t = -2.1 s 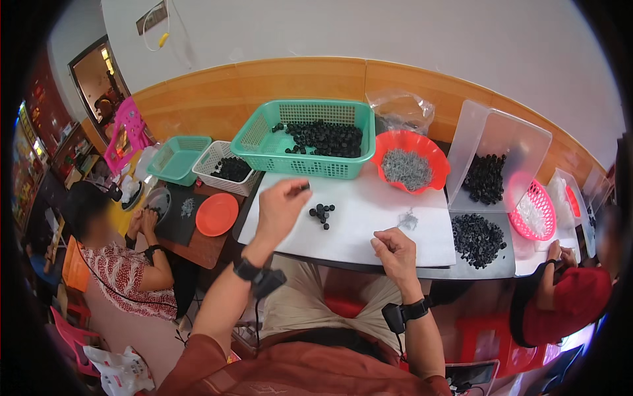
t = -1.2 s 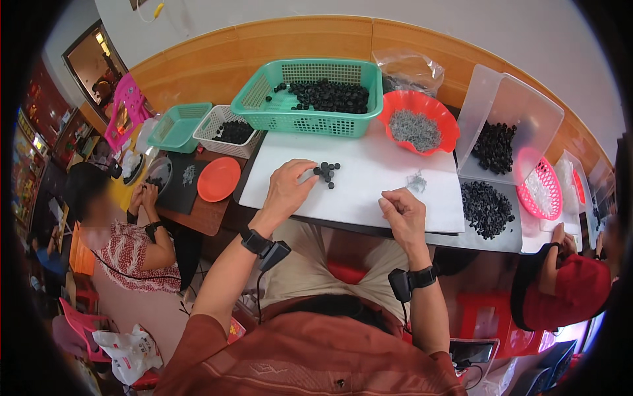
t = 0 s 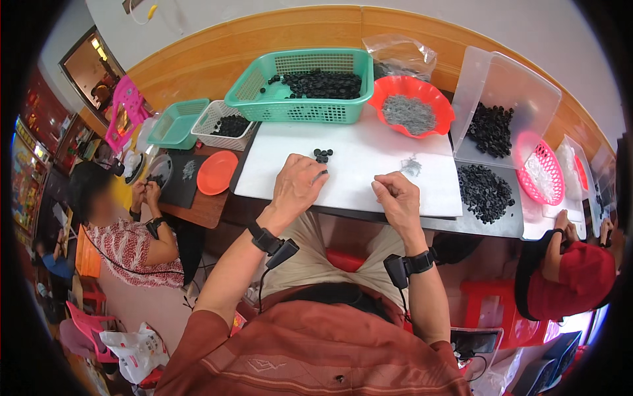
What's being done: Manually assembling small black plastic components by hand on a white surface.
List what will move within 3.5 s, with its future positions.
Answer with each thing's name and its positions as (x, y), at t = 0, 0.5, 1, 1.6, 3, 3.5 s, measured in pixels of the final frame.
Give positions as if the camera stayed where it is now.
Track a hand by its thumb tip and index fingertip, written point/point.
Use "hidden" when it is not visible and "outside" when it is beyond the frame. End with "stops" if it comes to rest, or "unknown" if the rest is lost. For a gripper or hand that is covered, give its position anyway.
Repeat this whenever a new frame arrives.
small black plastic base: (324, 171) (330, 175) (331, 175) (331, 177) (332, 179) (335, 181)
left hand: (324, 178)/(323, 168) (329, 181)/(329, 172) (329, 181)/(328, 173) (329, 183)/(329, 175) (330, 184)/(330, 178) (332, 187)/(334, 178)
right hand: (375, 185)/(375, 182) (375, 186)/(377, 181) (411, 176)/(413, 169) (425, 154)/(421, 147) (427, 161)/(426, 155) (429, 163)/(429, 156)

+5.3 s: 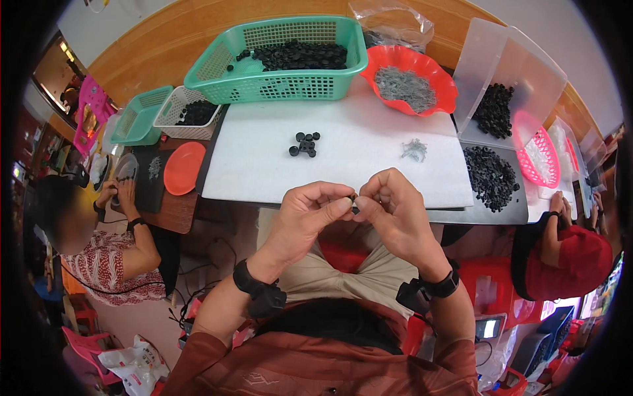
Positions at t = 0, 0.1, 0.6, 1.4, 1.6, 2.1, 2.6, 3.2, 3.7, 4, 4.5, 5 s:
small black plastic base: (352, 199) (355, 200) (355, 200) (360, 200) (361, 200) (358, 200) (373, 191) (374, 189) (373, 190) (373, 190) (364, 192) (353, 186)
round black plastic cap: (294, 150) (294, 150) (294, 150) (294, 150) (294, 150) (294, 150) (294, 151) (298, 160) (310, 168) (321, 173) (335, 179) (336, 179)
small grey metal spring: (355, 201) (358, 203) (358, 201) (362, 201) (360, 198) (355, 196) (367, 188) (368, 187) (367, 188) (367, 188) (359, 190) (347, 189)
left hand: (343, 203)/(350, 191) (344, 205)/(352, 195) (344, 199)/(351, 195) (347, 201)/(354, 196) (347, 200)/(355, 190) (346, 199)/(351, 189) (288, 155)/(284, 143) (291, 168)/(291, 158) (306, 179)/(310, 166) (317, 183)/(321, 168) (322, 181)/(331, 170) (318, 176)/(329, 171)
right hand: (359, 200)/(367, 195) (362, 202)/(368, 197) (360, 212)/(362, 196) (355, 213)/(361, 194) (358, 211)/(363, 195) (355, 205)/(363, 191) (368, 197)/(375, 187) (372, 197)/(376, 187) (371, 196)/(375, 186) (370, 196)/(375, 186) (361, 198)/(368, 184) (351, 193)/(357, 179)

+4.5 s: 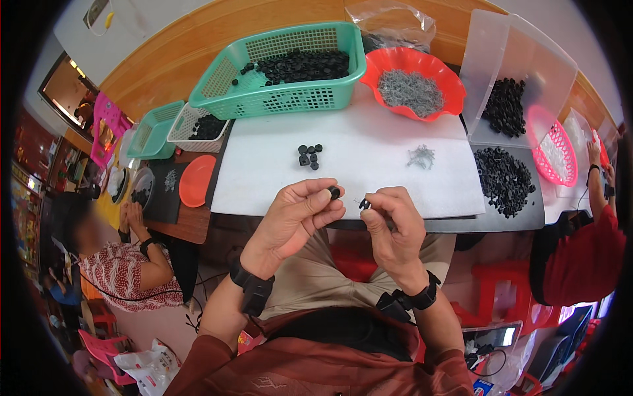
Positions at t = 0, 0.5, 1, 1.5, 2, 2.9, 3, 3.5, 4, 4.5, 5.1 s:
small black plastic base: (365, 204) (352, 199) (346, 200) (348, 201) (349, 201) (353, 202) (353, 202) (355, 202) (354, 202) (355, 204) (357, 207)
round black plastic cap: (334, 192) (335, 192) (341, 197) (344, 198) (346, 199) (351, 199) (351, 199) (353, 200) (352, 199) (354, 202) (356, 206)
left hand: (323, 194)/(333, 182) (319, 190)/(331, 183) (327, 197)/(338, 189) (333, 199)/(344, 192) (335, 199)/(346, 195) (342, 202)/(350, 194) (342, 203)/(350, 195) (345, 204)/(352, 196) (344, 204)/(352, 196) (346, 209)/(354, 200) (346, 206)/(351, 194)
right hand: (362, 210)/(369, 196) (351, 206)/(356, 191) (346, 206)/(349, 194) (347, 209)/(351, 197) (352, 208)/(353, 196) (362, 212)/(359, 195) (363, 213)/(359, 195) (359, 211)/(362, 197) (359, 212)/(361, 196) (361, 211)/(363, 200) (353, 215)/(355, 193)

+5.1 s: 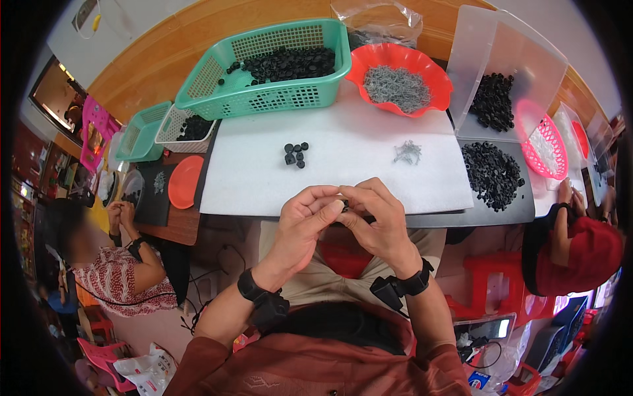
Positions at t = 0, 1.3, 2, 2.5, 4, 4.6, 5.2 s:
left hand: (333, 203)/(338, 191) (338, 201)/(343, 193) (337, 202)/(338, 192) (270, 73)/(261, 59) (292, 169)/(291, 160) stops
right hand: (340, 212)/(342, 191) (342, 211)/(343, 195) (342, 214)/(340, 194) (346, 209)/(345, 192) (348, 203)/(346, 190) (349, 199)/(347, 189) (351, 198)/(350, 188)

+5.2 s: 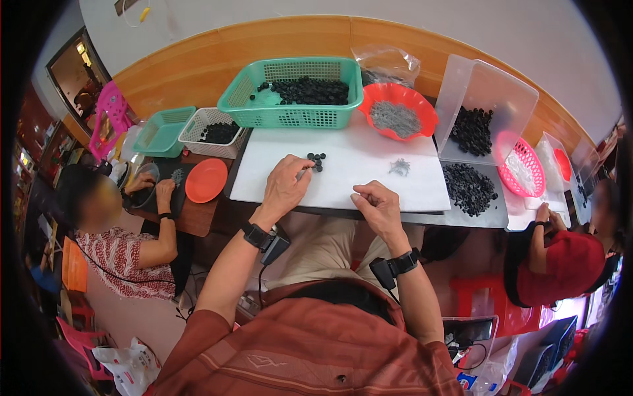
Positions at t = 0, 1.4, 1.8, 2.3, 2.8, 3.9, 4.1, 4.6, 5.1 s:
small black plastic base: (308, 169) (308, 177) (309, 179) (311, 178) (313, 178) (359, 191) (362, 192) (363, 196) (369, 201)
small grey metal spring: hidden hidden hidden hidden (409, 175) (377, 193) (369, 196) (366, 201) (372, 205)
left hand: (309, 172)/(311, 164) (308, 181)/(307, 175) (309, 182)/(308, 177) (309, 183)/(312, 174) (311, 184)/(316, 174) (352, 190)/(357, 185) (354, 196)/(360, 187) (353, 199)/(360, 191) (358, 203)/(364, 196)
right hand: (354, 198)/(353, 190) (407, 176)/(411, 172) (410, 178)/(409, 172) (412, 177)/(412, 166) (414, 176)/(417, 168) (383, 187)/(390, 182) (374, 191)/(382, 187) (369, 197)/(378, 197) (373, 205)/(378, 206)

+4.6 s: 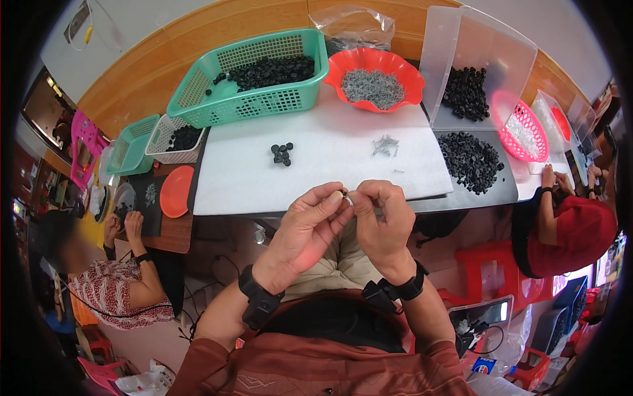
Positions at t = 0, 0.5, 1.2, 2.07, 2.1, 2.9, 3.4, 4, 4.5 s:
small black plastic base: (344, 192) (352, 197) (362, 204) (365, 213) (365, 214) (364, 220) (357, 217) stops
small grey metal spring: (348, 199) (357, 204) (367, 207) (370, 216) (370, 217) (366, 218) hidden hidden hidden
left hand: (331, 198)/(340, 186) (338, 203)/(346, 192) (348, 206)/(355, 196) (354, 219)/(361, 205) (354, 219)/(361, 205) (355, 222)/(361, 216) (346, 218)/(351, 212) (346, 215)/(354, 210) (343, 212)/(350, 203)
right hand: (351, 193)/(363, 191) (358, 203)/(364, 204) (370, 208)/(380, 211) (376, 214)/(387, 217) (376, 214)/(386, 217) (366, 217)/(373, 213) (356, 228)/(359, 211) (354, 226)/(357, 208) (354, 220)/(362, 209)

